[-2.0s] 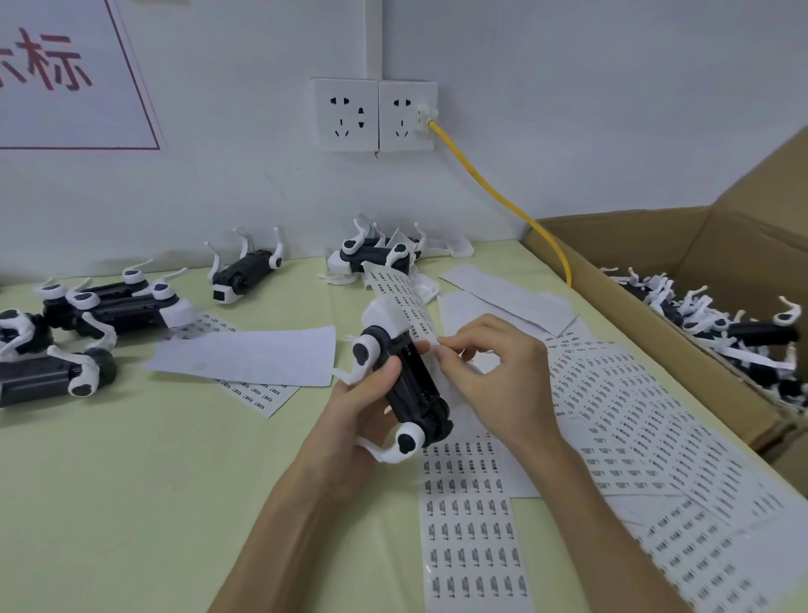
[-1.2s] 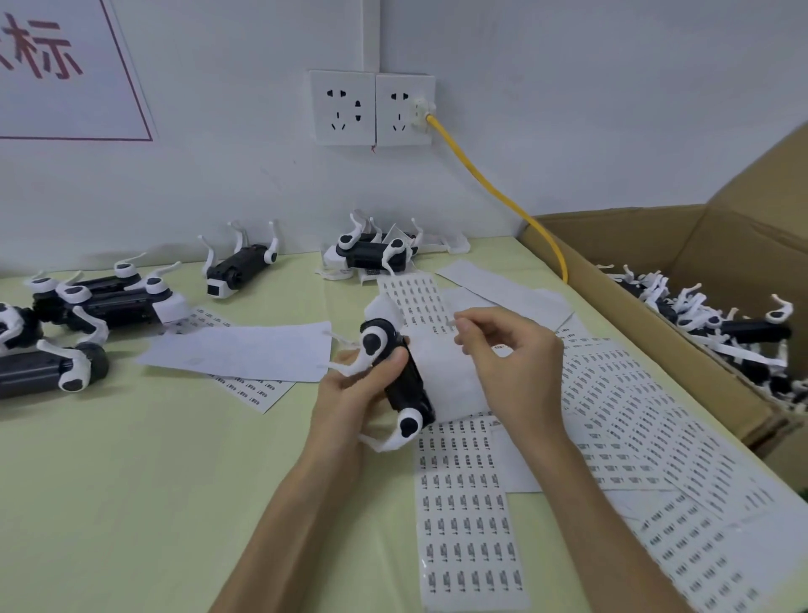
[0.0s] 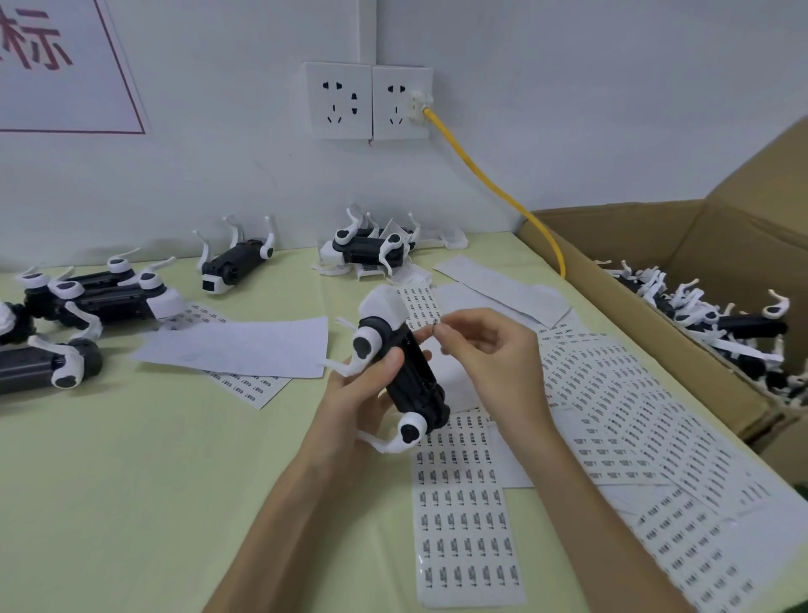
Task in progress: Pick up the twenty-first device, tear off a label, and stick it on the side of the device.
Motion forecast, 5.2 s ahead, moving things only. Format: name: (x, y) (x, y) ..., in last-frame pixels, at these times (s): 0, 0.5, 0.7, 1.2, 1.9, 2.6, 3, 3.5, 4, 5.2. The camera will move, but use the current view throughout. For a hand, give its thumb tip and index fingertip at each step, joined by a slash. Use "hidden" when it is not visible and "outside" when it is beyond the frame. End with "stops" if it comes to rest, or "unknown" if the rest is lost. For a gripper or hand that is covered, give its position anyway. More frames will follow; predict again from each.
black and white robot dog toy: (403, 368) (407, 369) (407, 370) (367, 342) (346, 318) (343, 321) (343, 321) (341, 322) (340, 322) (322, 330)
small white printed label: (437, 325) (428, 330) (428, 331) (455, 306) (367, 323) (367, 322) (366, 324) (365, 324) (364, 324) (350, 335)
left hand: (402, 354)/(424, 336) (409, 359)/(421, 354) (413, 362)/(426, 348) (372, 328)/(384, 325) (361, 328)/(379, 334) (368, 329)/(362, 348) (365, 330)/(349, 322) (369, 331)/(359, 343) (366, 330)/(351, 339) (345, 340)/(337, 360)
right hand: (439, 327)/(440, 319) (433, 334)/(429, 335) (433, 332)/(430, 333) (454, 313)/(453, 314) (394, 370)/(361, 331) (402, 367)/(360, 332) (397, 370)/(358, 334) (398, 368)/(358, 336) (398, 369)/(356, 337) (390, 373)/(344, 346)

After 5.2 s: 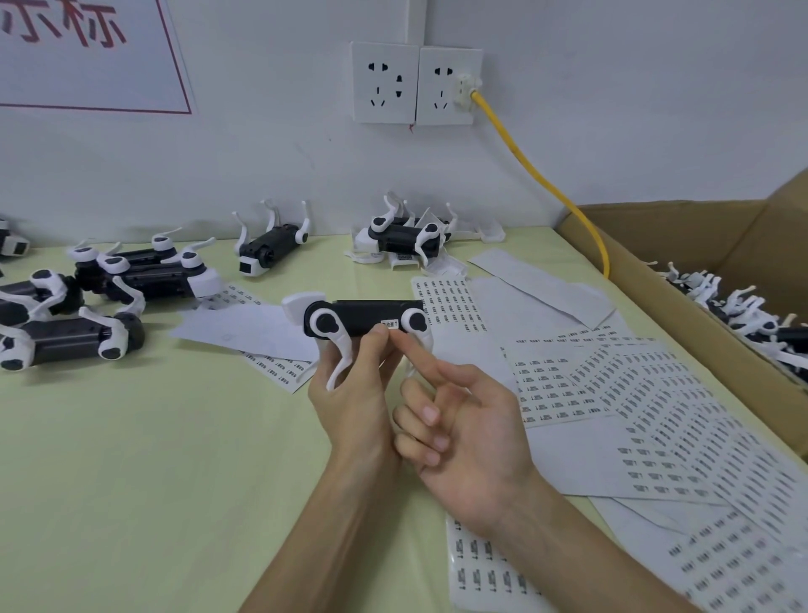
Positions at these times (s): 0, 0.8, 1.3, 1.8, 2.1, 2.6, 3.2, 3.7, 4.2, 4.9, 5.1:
black and white robot dog toy: (361, 317) (368, 318) (374, 321) (374, 318) (368, 322) (392, 306) (395, 310) (443, 329) (451, 333) (444, 328) (521, 305)
small white printed label: (390, 324) (392, 324) hidden hidden hidden hidden hidden hidden hidden (448, 333) hidden
left hand: (383, 329)/(375, 349) (385, 331)/(387, 339) (396, 328)/(403, 323) (389, 319)/(401, 315) (389, 328)/(399, 321) (393, 315)/(417, 324) (411, 324)/(422, 321) (457, 355)/(462, 329) (461, 358)/(465, 334) (403, 326)/(425, 341) (382, 328)/(411, 345)
right hand: (431, 366)/(383, 335) (438, 333)/(446, 290) (422, 342)/(431, 304) (421, 344)/(432, 301) (418, 353)/(426, 310) (413, 349)/(428, 312) (427, 343)/(441, 306) (433, 344)/(448, 288) (450, 323)/(457, 278) (460, 323)/(456, 309) (538, 302)/(515, 307)

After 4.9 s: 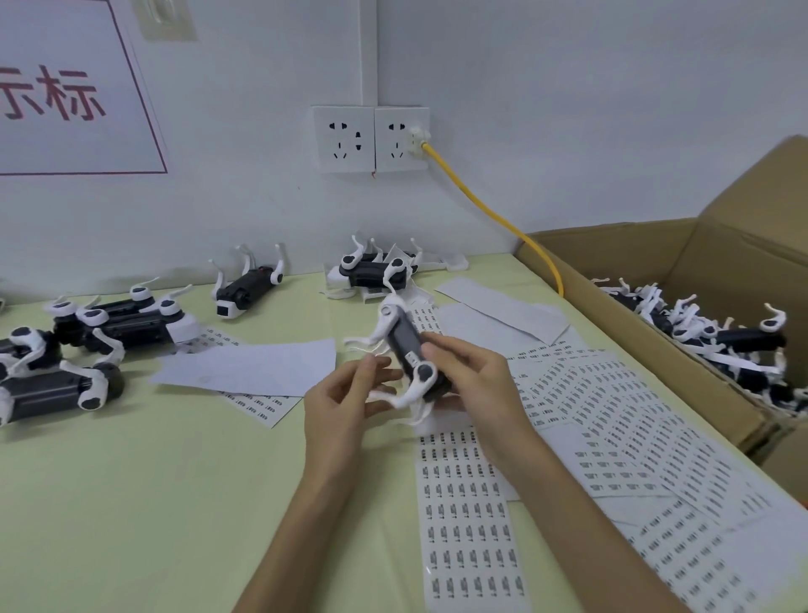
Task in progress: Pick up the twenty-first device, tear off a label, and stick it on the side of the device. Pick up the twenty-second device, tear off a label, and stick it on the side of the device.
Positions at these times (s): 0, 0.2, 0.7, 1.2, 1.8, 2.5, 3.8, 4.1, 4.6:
black and white robot dog toy: (409, 354) (479, 328) (654, 309) hidden hidden hidden hidden hidden hidden
black and white robot dog toy: (49, 392) (49, 392) (49, 392) (49, 392) (88, 400) (398, 387) (392, 346) (397, 353) (435, 371)
left hand: (371, 355)/(393, 367) (353, 358)/(381, 372) (366, 365)/(392, 376) (216, 346)/(205, 312) (158, 410)/(137, 395) (393, 302)/(417, 356) (370, 343)/(403, 341) (372, 345)/(413, 347) (425, 369)/(444, 371)
right hand: (423, 348)/(419, 336) (492, 324)/(474, 331) (652, 305)/(634, 296) (470, 356)/(448, 346) (465, 357)/(444, 349) (462, 337)/(448, 320) (404, 389)/(417, 343) (416, 368)/(416, 340) (429, 350)/(451, 362)

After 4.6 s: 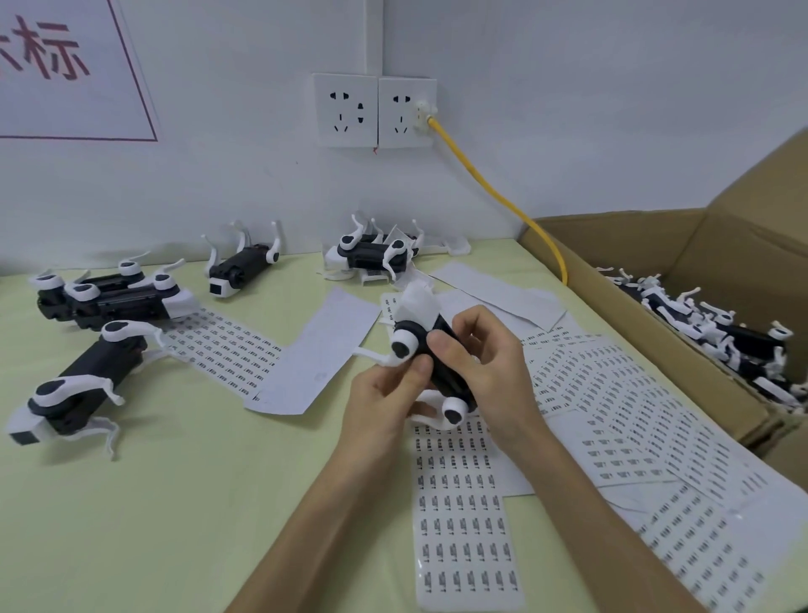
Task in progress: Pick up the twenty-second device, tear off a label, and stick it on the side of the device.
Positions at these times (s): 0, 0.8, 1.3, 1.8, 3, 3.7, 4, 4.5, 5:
black and white robot dog toy: (436, 358) (429, 361) (424, 358) (345, 340) (357, 364) (358, 366) (361, 366) (371, 371) (380, 376)
half-used label sheet: (390, 308) (390, 308) (390, 308) (390, 308) (429, 335) (426, 336) (429, 342) (437, 355) (449, 360)
small white printed label: hidden hidden hidden hidden hidden hidden hidden (448, 335) (467, 331)
left hand: (425, 355)/(444, 357) (401, 342)/(440, 347) (405, 340)/(426, 337) (316, 313)/(361, 314) (405, 363)/(424, 331) (401, 362)/(427, 328) (409, 365)/(425, 333) (418, 384)/(434, 344) (431, 397)/(439, 354)
right hand: (430, 335)/(452, 349) (436, 336)/(435, 335) (423, 358)/(420, 331) (433, 371)/(463, 348) (446, 335)/(444, 315) (437, 339)/(445, 323) (444, 338)/(444, 329) (456, 339)/(452, 346) (473, 320)/(466, 327)

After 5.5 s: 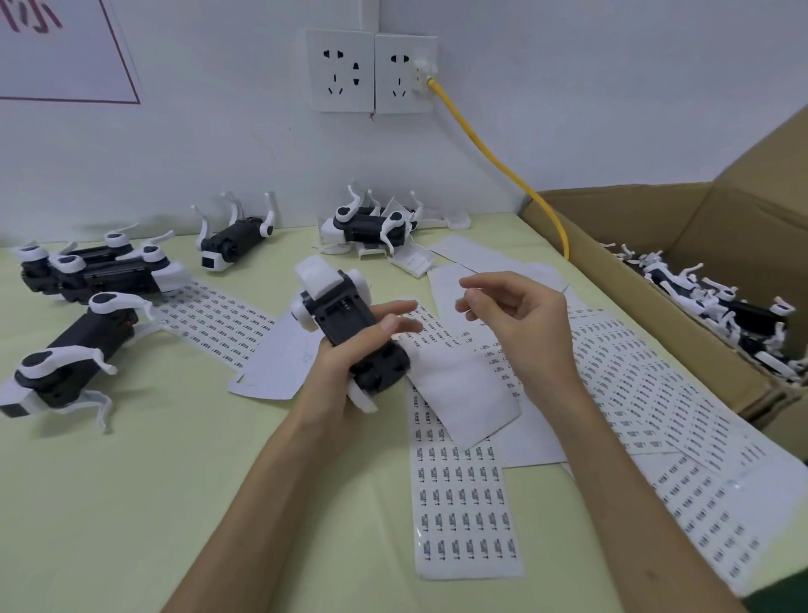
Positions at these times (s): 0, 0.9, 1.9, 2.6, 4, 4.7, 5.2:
black and white robot dog toy: (353, 329) (371, 336) (360, 333) (366, 333) (384, 304) (385, 312) (387, 304)
small white printed label: (462, 292) (441, 322) (434, 307) (452, 299) (468, 252) (477, 226) (426, 324)
left hand: (394, 321)/(415, 307) (415, 333)/(431, 320) (402, 309)/(426, 302) (411, 322)/(426, 314) (389, 313)/(401, 301) (397, 321)/(402, 312) (406, 318)/(413, 333)
right hand: (470, 295)/(463, 283) (448, 317)/(443, 285) (434, 310)/(433, 310) (453, 300)/(455, 307) (424, 309)/(463, 250) (503, 282)/(472, 237) (429, 392)/(415, 328)

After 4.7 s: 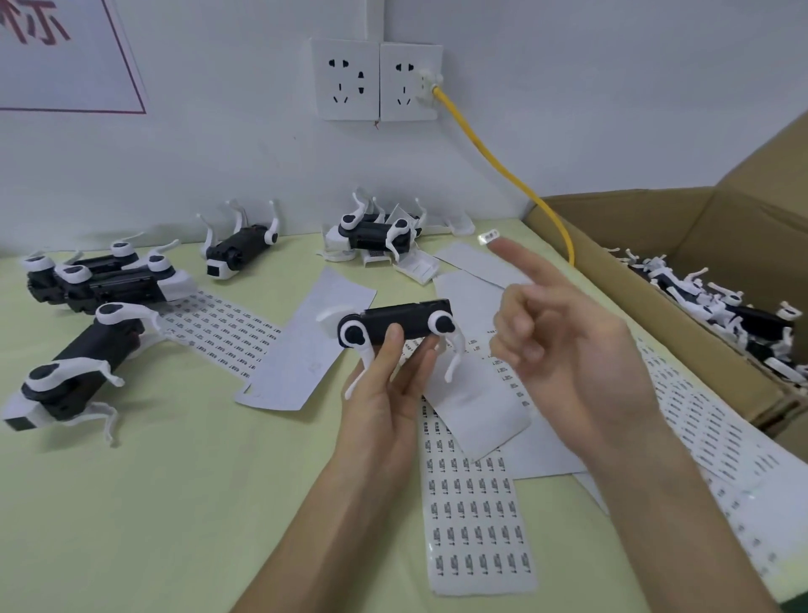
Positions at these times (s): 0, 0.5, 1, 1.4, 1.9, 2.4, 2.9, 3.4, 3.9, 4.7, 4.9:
black and white robot dog toy: (394, 322) (397, 314) (410, 318) (411, 320) (409, 323) (407, 325) (404, 330) (392, 328) (390, 325) stops
small white printed label: (489, 236) (437, 334) (439, 331) (437, 332) (436, 336) (434, 340) (431, 343) (415, 337) (416, 335) (409, 336) (407, 337)
left hand: (407, 331)/(411, 321) (417, 329)/(423, 343) (438, 339)/(427, 345) (447, 342)/(435, 343) (443, 342)/(424, 363) (439, 342)/(432, 353) (437, 342)/(423, 363) (416, 340)/(422, 333) (416, 337)/(421, 328) (405, 334)/(412, 330) (396, 334)/(412, 328)
right hand: (516, 293)/(483, 248) (441, 404)/(425, 339) (441, 402)/(430, 337) (443, 400)/(429, 339) (442, 399)/(426, 342) (442, 401)/(423, 346) (446, 395)/(422, 345) (479, 421)/(454, 387) (437, 319)/(423, 301) (428, 330)/(419, 314) (430, 324)/(420, 310)

